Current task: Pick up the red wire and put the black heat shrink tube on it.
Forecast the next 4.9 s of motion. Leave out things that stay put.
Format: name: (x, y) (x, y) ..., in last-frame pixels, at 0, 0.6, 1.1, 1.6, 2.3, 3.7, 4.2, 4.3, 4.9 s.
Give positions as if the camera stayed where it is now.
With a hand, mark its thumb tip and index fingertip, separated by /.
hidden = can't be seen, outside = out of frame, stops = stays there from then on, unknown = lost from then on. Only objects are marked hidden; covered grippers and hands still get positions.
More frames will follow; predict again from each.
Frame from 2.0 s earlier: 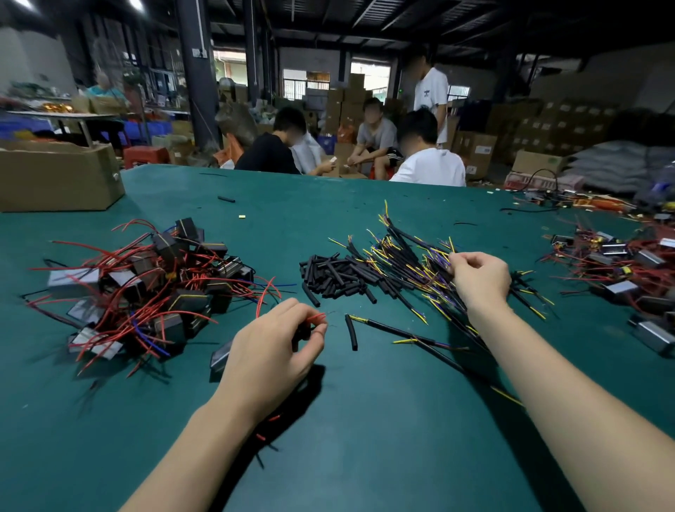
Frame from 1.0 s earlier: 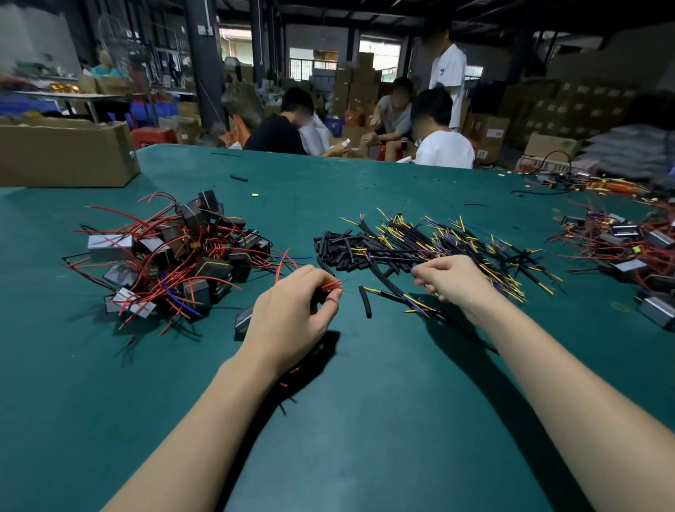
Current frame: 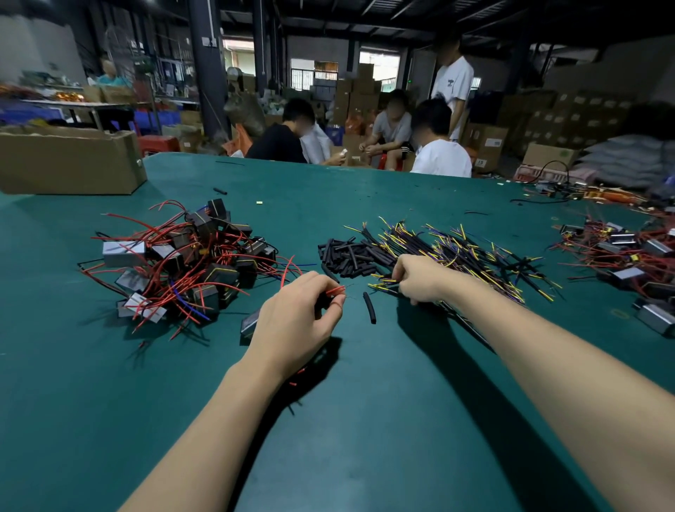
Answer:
small black module with red wires: (249, 327) (251, 325) (250, 326) (250, 327) (268, 329) (268, 331) (269, 331) (269, 332) hidden
black sleeved cable with yellow and purple wires: hidden hidden (440, 306) (418, 304) (394, 328) (380, 325) (378, 336) (379, 338) (376, 333)
left hand: (341, 295)/(340, 295) (343, 295)/(342, 296) (342, 295)/(343, 296) (339, 290)/(340, 292) (353, 283)/(357, 288) (348, 279)/(351, 282) (353, 288)/(357, 290) stops
right hand: (406, 283)/(394, 282) (392, 280)/(363, 267) (394, 268)/(384, 279) (374, 267)/(369, 267) (364, 294)/(360, 292) (364, 293)/(361, 292) (353, 306)/(351, 303) (354, 308)/(350, 307) (354, 312)/(358, 313)

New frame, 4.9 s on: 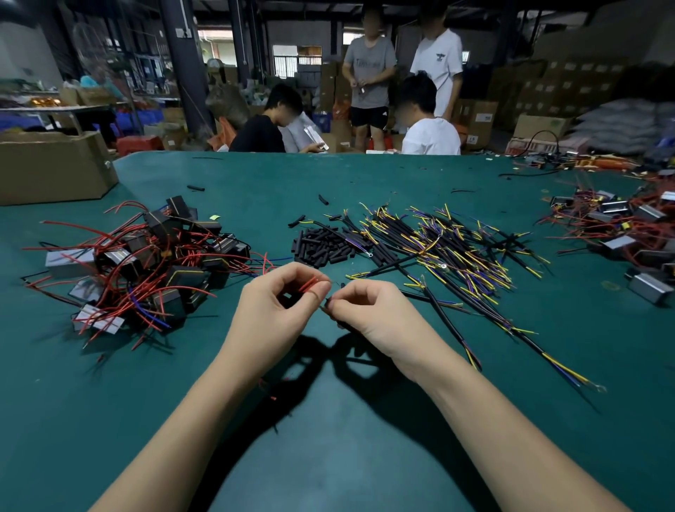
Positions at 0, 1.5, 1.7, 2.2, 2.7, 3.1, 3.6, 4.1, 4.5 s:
black sleeved cable with yellow and purple wires: (348, 327) (358, 323) (356, 322) (355, 322) (360, 322) (362, 324) (441, 324) (442, 320) (440, 318)
left hand: (326, 284)/(328, 288) (324, 284)/(328, 290) (324, 285)/(329, 291) (326, 288)/(333, 291) (325, 287)/(330, 295) (327, 290)/(329, 299) (315, 293)/(314, 309) (318, 291)/(313, 309) (315, 295)/(308, 311)
right hand: (325, 307)/(327, 308) (330, 287)/(328, 290) (329, 289)/(328, 294) (331, 296)/(329, 298) (333, 289)/(327, 292) (331, 291)/(335, 292) (326, 303)/(327, 306) (324, 302)/(316, 303) (321, 306)/(318, 305)

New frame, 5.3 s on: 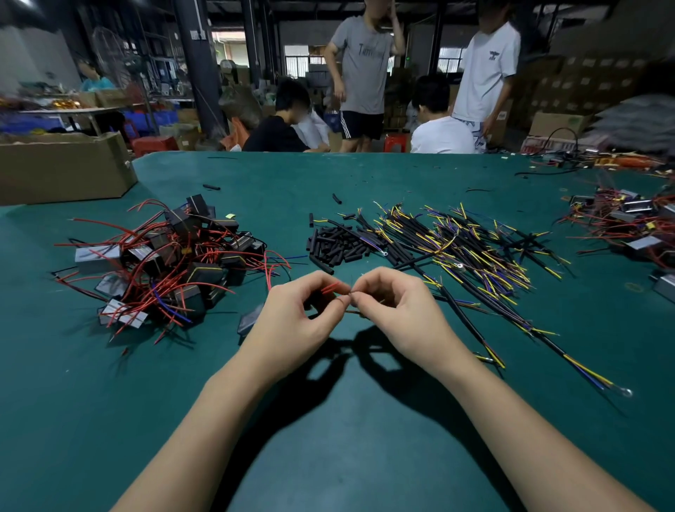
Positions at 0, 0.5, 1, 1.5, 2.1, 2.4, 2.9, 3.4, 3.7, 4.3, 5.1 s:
black sleeved cable with yellow and purple wires: (461, 315) (460, 314) (460, 318) (452, 311) (460, 316) (480, 340) (480, 344) (478, 343) (439, 373) (434, 373) (440, 380)
left hand: (344, 298)/(349, 297) (342, 294)/(346, 304) (337, 285)/(343, 305) (337, 284)/(341, 302) (348, 306)/(340, 309) (333, 301)/(328, 310) (339, 301)/(340, 314) (334, 292)/(337, 310) (342, 295)/(340, 300) (342, 295)/(344, 300) (345, 309)/(346, 315)
right hand: (350, 295)/(351, 297) (348, 298)/(344, 294) (350, 295)/(351, 300) (351, 284)/(343, 296) (345, 316)/(353, 317) (339, 305)/(338, 299) (343, 309)/(346, 314) (346, 309)/(338, 310) (349, 292)/(341, 315) (354, 308)/(348, 313) (354, 322)/(357, 324)

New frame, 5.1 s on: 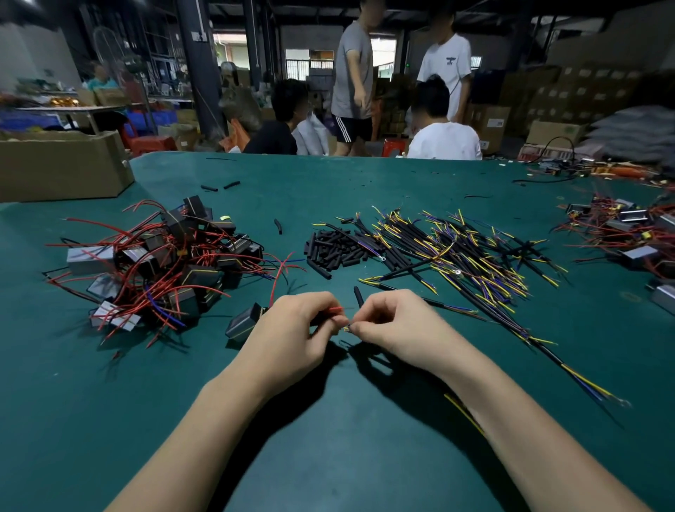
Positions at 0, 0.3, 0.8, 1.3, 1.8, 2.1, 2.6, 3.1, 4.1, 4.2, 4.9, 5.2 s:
black sleeved cable with yellow and purple wires: (438, 389) (421, 388) (464, 448) (426, 386) (429, 386) (420, 373) (407, 353) (403, 361) (434, 380) (435, 379) (419, 367) (422, 367)
left hand: (342, 315)/(343, 320) (336, 302)/(338, 311) (337, 300)/(337, 318) (342, 315)/(339, 308) (342, 308)/(338, 313) (334, 304)/(329, 320) (329, 293)/(338, 299) (343, 299)/(343, 296) (340, 291)/(344, 296) (337, 296)/(341, 298) (340, 301)/(341, 302) (341, 300)/(338, 311)
right hand: (351, 328)/(354, 330) (344, 311)/(345, 319) (344, 307)/(352, 312) (344, 308)/(348, 318) (345, 313)/(348, 322) (340, 309)/(344, 314) (353, 303)/(340, 296) (345, 310)/(341, 301) (345, 302)/(342, 304) (349, 300)/(346, 304) (341, 308)/(347, 303) (342, 308)/(342, 306)

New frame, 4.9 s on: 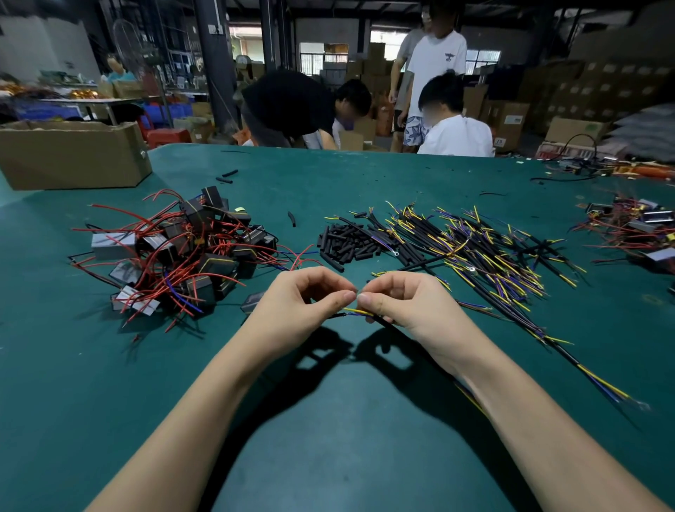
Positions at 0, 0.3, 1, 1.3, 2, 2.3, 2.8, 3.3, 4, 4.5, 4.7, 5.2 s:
black sleeved cable with yellow and purple wires: (432, 361) (435, 361) (457, 338) (455, 336) (458, 338) (386, 321) (376, 328) (373, 329) (368, 319) (375, 314) (477, 352) (381, 321)
left hand: (354, 293)/(355, 294) (355, 292)/(352, 303) (343, 302)/(330, 318) (350, 305)/(351, 309) (347, 300)/(347, 311) (348, 301)/(350, 305) (347, 309)/(349, 308) (350, 310)/(349, 313) (349, 298)/(349, 306) (343, 300)/(349, 308) (353, 313)/(350, 309) (355, 311)/(347, 308)
right hand: (355, 300)/(361, 295) (356, 299)/(356, 298) (350, 316)/(351, 316) (350, 310)/(352, 319) (351, 300)/(355, 306) (359, 299)/(353, 306) (352, 306)/(354, 316) (349, 307)/(353, 319) (356, 303)/(360, 313) (359, 292)/(362, 302) (356, 300)/(358, 307) (356, 301)/(360, 311)

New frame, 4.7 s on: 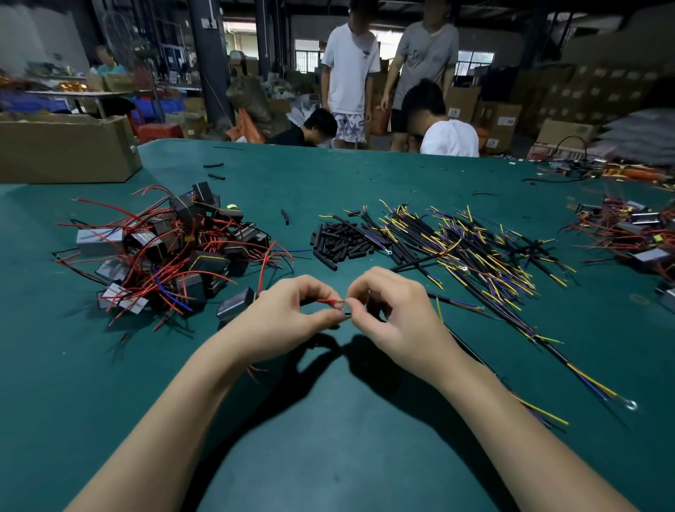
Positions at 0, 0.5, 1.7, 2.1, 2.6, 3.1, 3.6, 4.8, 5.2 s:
black sleeved cable with yellow and purple wires: (469, 352) (373, 320) (364, 313) (460, 333) (397, 311) (391, 310) (392, 310) (455, 306) (451, 305)
black heat shrink tube: hidden hidden hidden hidden (311, 302) (335, 300) (340, 297) (350, 292) hidden
left hand: (346, 313)/(343, 308) (348, 310)/(340, 307) (344, 300)/(342, 301) (343, 297)/(340, 308) (319, 305)/(316, 301) (328, 297)/(330, 296) (333, 298)/(336, 296) (346, 288)/(342, 274) (351, 284)/(344, 281)
right hand: (349, 299)/(351, 306) (349, 300)/(353, 310) (350, 296)/(354, 305) (355, 288)/(356, 298) (358, 298)/(358, 305) (353, 299)/(352, 306) (351, 296)/(351, 302) (357, 293)/(352, 289) (354, 297)/(347, 294)

